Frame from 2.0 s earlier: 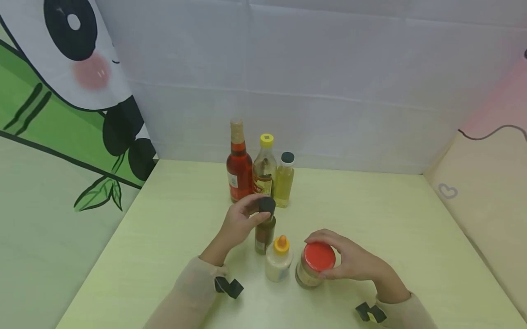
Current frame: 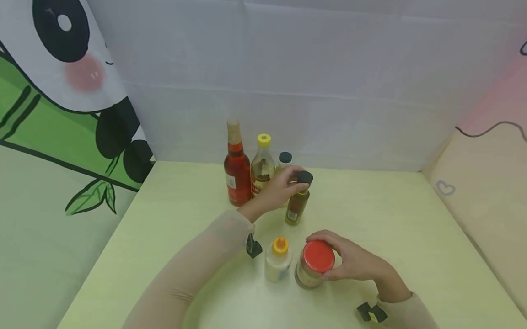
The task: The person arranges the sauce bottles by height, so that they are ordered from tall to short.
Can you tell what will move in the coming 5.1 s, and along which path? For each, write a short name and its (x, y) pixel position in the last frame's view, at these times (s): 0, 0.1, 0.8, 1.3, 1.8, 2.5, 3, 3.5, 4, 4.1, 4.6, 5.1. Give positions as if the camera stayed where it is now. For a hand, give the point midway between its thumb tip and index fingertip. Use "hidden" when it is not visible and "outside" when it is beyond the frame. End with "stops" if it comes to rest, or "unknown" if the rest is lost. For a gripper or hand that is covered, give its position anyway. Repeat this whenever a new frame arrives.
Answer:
small dark oil bottle with black cap: (298, 200) (298, 199) (301, 193) stops
left hand: (300, 179) (300, 178) (301, 171) (300, 167) (299, 164) (301, 167) (298, 172) (291, 175) (289, 185) (288, 187) (280, 205) (275, 219)

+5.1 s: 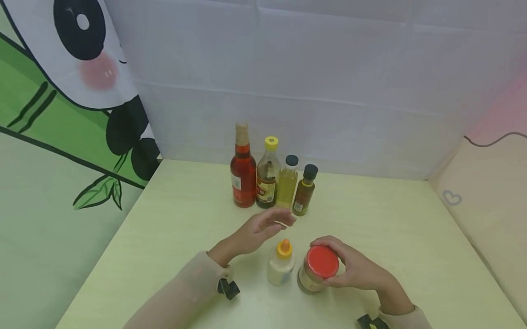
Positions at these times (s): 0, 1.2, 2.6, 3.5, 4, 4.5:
white squeeze bottle with orange nozzle: (282, 263) (281, 263) (281, 262) (282, 255) (283, 250) (289, 240)
left hand: (279, 220) (281, 249) (280, 249) (281, 241) (282, 235) (288, 223)

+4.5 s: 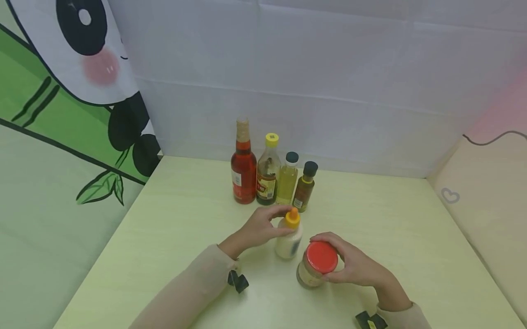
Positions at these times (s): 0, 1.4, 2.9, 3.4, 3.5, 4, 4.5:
white squeeze bottle with orange nozzle: (289, 236) (310, 216) (325, 202) stops
jar with red lid: (317, 266) (317, 266) (317, 266) (317, 266) (317, 266) (318, 267) (323, 257)
left hand: (288, 219) (311, 198) (325, 186) (324, 181) stops
right hand: (307, 257) (307, 256) (307, 256) (308, 257) (307, 257) (307, 257) (314, 245)

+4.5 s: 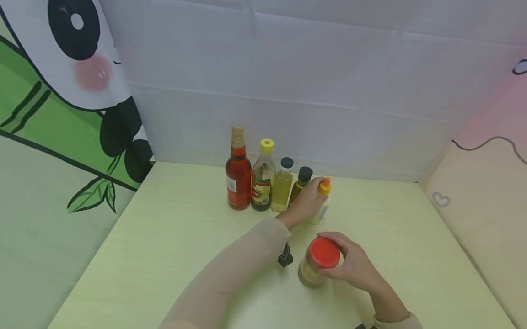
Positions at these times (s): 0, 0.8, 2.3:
jar with red lid: (319, 262) (338, 232) (339, 208)
right hand: (310, 251) (332, 216) (335, 194)

